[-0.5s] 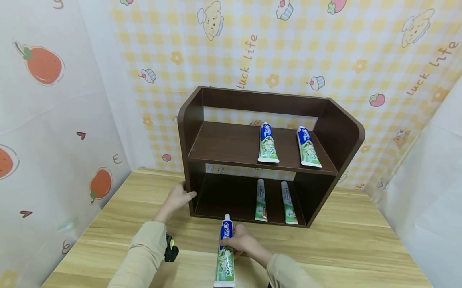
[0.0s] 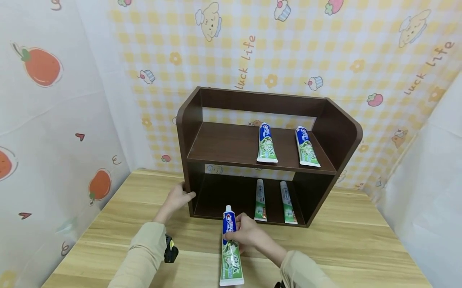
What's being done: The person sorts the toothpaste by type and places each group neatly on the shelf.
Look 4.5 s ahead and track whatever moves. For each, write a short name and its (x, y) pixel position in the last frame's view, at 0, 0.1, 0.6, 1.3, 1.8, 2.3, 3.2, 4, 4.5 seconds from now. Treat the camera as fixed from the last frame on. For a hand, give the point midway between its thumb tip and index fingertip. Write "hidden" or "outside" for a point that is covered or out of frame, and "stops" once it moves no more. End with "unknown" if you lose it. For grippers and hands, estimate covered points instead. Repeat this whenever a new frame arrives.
blue and green Crest toothpaste tube: (230, 247) (231, 246) (231, 239) (229, 210) (232, 196) (232, 183) (227, 158) (226, 146) (225, 144)
right hand: (226, 233) (226, 231) (225, 221) (223, 192) (226, 178) (227, 166) (225, 144) (225, 134) (225, 132)

